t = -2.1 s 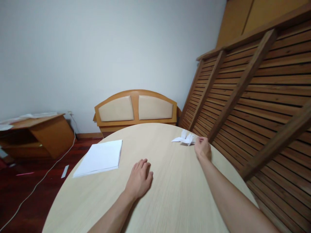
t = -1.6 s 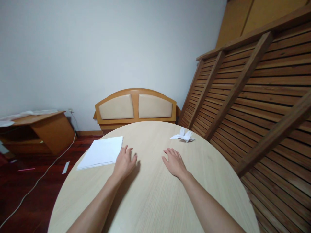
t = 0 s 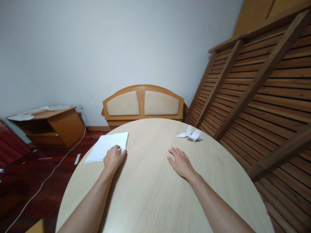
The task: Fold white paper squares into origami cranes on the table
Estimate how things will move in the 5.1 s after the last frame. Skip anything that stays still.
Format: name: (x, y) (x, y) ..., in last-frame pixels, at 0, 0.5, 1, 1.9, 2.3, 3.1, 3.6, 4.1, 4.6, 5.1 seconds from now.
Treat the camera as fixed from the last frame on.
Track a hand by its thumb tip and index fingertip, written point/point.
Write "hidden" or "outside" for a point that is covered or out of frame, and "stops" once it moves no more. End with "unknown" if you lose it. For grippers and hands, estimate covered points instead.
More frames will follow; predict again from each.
white paper square: (109, 146) (109, 146) (107, 145) (158, 169) (158, 164) (159, 167) (157, 163) (157, 162) stops
left hand: (124, 149)/(119, 149) (125, 144)/(117, 146) (122, 145)/(118, 145) (164, 168)/(166, 168) (155, 162)/(156, 154) (152, 164)/(151, 154) (153, 170)/(154, 158) (156, 190)/(157, 164) (157, 184)/(158, 164) (153, 182)/(156, 163)
right hand: (169, 157)/(169, 151) (169, 157)/(168, 151) (169, 157)/(168, 151) (172, 154)/(171, 148) (155, 163)/(156, 154) (164, 163)/(166, 152) (161, 184)/(158, 162) (162, 189)/(158, 164) (162, 188)/(157, 164) (165, 177)/(161, 166)

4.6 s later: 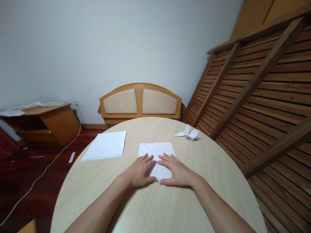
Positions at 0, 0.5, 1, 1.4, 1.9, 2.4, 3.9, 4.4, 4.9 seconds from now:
white paper square: (156, 160) (157, 158) (159, 153) (159, 155) (162, 158) (162, 160) (161, 158) (161, 154) (161, 154)
left hand: (156, 182)/(156, 162) (152, 180)/(155, 162) (145, 153)/(143, 158) (144, 152)/(141, 141) (156, 166)/(156, 153) (155, 164)/(151, 153) (154, 174)/(156, 161) (156, 170)/(157, 160) (153, 170)/(155, 161)
right hand: (161, 186)/(156, 162) (164, 175)/(160, 164) (177, 154)/(171, 152) (173, 153)/(175, 141) (156, 166)/(155, 152) (169, 157)/(173, 149) (162, 168)/(159, 157) (161, 173)/(158, 159) (166, 161)/(160, 163)

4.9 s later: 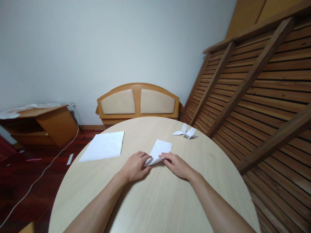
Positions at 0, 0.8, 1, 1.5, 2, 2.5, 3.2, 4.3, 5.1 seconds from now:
white paper square: (158, 152) (156, 153) (156, 154) (157, 161) (158, 160) (159, 161) (157, 158) stops
left hand: (150, 168)/(153, 159) (149, 160)/(147, 145) (150, 162)/(152, 151) (155, 169)/(154, 154) (156, 169)/(155, 154) (156, 168)/(154, 150) (149, 151)/(149, 155) (153, 158)/(155, 159) (149, 154)/(152, 155)
right hand: (163, 159)/(158, 162) (164, 157)/(163, 145) (163, 157)/(161, 145) (156, 162)/(160, 150) (159, 162)/(163, 149) (164, 151)/(163, 152) (162, 153)/(162, 149) (157, 158)/(158, 159) (162, 155)/(161, 154)

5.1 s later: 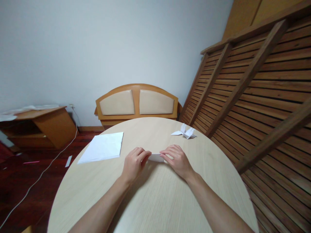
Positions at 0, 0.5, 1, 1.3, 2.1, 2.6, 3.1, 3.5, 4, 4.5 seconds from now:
white paper square: (156, 157) (157, 164) (158, 163) (159, 163) (155, 162) (155, 160) (156, 160) (156, 162) (153, 152) (150, 153)
left hand: (148, 155)/(151, 155) (151, 154)/(153, 156) (150, 152)/(151, 155) (152, 155)/(151, 159) (146, 156)/(146, 157) (144, 164)/(152, 160) (148, 168)/(153, 162) (151, 166)/(153, 162) (142, 153)/(148, 148) (148, 164)/(151, 159)
right hand: (161, 156)/(160, 155) (162, 153)/(159, 150) (163, 151)/(162, 155) (163, 152)/(162, 152) (155, 176)/(153, 161) (158, 171)/(155, 161) (159, 168)/(156, 161) (159, 162)/(155, 162) (166, 154)/(160, 153) (163, 158)/(162, 161)

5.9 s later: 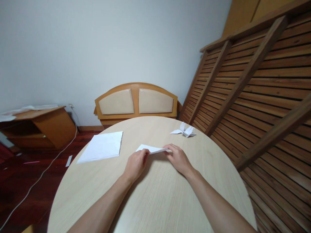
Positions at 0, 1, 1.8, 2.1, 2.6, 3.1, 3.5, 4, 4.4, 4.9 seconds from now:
white paper square: (152, 150) (151, 153) (153, 153) (151, 151) (156, 152) (154, 156) (155, 155) (154, 151) (150, 151) (152, 149)
left hand: (147, 155)/(149, 155) (146, 158)/(154, 157) (152, 161)/(153, 153) (151, 158)/(153, 154) (146, 155)/(151, 151) (146, 159)/(155, 156) (150, 159)/(155, 155) (145, 153)/(148, 152) (147, 155)/(150, 155) (144, 153)/(147, 154)
right hand: (165, 152)/(163, 152) (159, 158)/(157, 152) (159, 163)/(158, 148) (162, 155)/(155, 151) (164, 153)/(155, 147) (157, 159)/(155, 156) (158, 155)/(154, 155) (161, 153)/(157, 152) (159, 155)/(156, 155) (163, 151)/(161, 151)

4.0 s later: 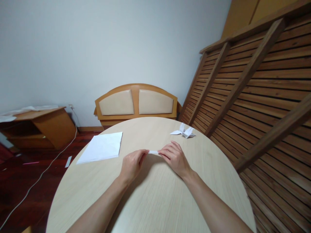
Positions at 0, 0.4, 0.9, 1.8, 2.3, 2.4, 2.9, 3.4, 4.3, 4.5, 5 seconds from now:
white paper square: (154, 152) (150, 151) (151, 149) (152, 153) (154, 157) (155, 156) (159, 152) (155, 154) (149, 164) (149, 165) (151, 170)
left hand: (145, 154)/(148, 153) (146, 156)/(150, 156) (143, 153)/(146, 154) (144, 150)/(141, 148) (144, 150)/(144, 147) (143, 152)/(145, 147) (145, 153)/(149, 154) (149, 154)/(150, 155) (143, 150)/(147, 153) (146, 151)/(147, 154) (152, 155)/(154, 156)
right hand: (160, 154)/(157, 153) (158, 156)/(155, 156) (162, 152)/(160, 151) (159, 155)/(159, 142) (159, 158)/(158, 150) (160, 155)/(159, 148) (171, 144)/(162, 146) (164, 148)/(164, 145) (165, 154)/(157, 153) (165, 155)/(157, 154) (156, 157)/(155, 159)

